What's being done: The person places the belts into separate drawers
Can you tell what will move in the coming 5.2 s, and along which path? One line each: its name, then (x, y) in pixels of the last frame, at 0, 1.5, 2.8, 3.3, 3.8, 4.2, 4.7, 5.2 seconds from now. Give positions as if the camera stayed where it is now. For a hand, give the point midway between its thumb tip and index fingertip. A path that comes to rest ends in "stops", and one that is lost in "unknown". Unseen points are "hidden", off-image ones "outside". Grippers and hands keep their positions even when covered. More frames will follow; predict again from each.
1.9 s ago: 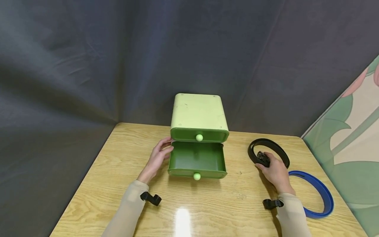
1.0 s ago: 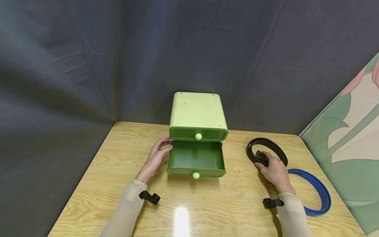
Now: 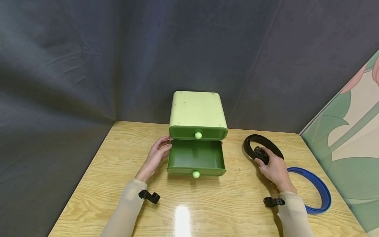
coiled black belt: (263, 149) (256, 147) (256, 147) (258, 147) (257, 148) (257, 149) (256, 150) (253, 153)

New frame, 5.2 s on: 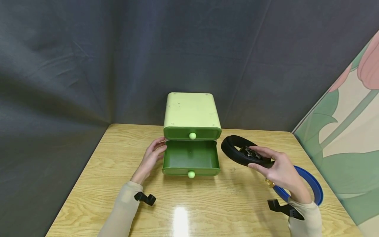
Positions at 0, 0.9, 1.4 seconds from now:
coiled black belt: (246, 151) (239, 157) hidden
right hand: (253, 156) (245, 162) unknown

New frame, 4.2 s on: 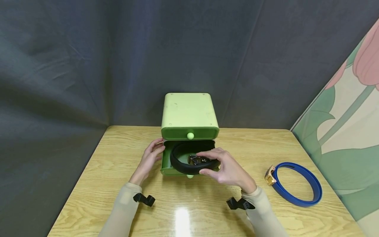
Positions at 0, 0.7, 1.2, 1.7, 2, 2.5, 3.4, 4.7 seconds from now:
coiled black belt: (194, 158) (193, 157) (193, 156) (192, 155) (192, 154) (192, 153) (188, 153) (189, 158)
right hand: (203, 164) (201, 161) (200, 159) (200, 158) (200, 157) (199, 156) (192, 157) (196, 165)

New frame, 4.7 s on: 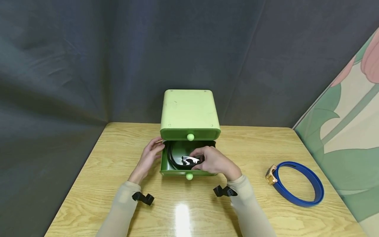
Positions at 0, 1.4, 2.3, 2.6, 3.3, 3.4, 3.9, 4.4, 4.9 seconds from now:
right hand: (195, 164) (195, 153) (196, 170) (195, 174) (192, 179) (193, 179) (193, 178) (193, 175) (193, 174)

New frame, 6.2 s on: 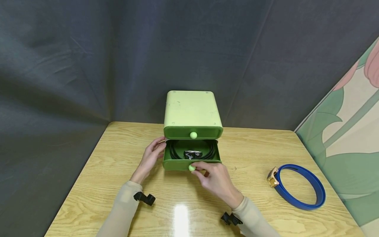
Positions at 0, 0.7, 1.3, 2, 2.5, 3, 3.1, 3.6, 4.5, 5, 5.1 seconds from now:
green drawer with round knob: (192, 157) (193, 156) (192, 155) (192, 153) (192, 151) stops
right hand: (196, 170) (196, 167) (197, 165) (197, 162) (197, 159) (197, 156) (197, 156) (197, 156) (197, 154) stops

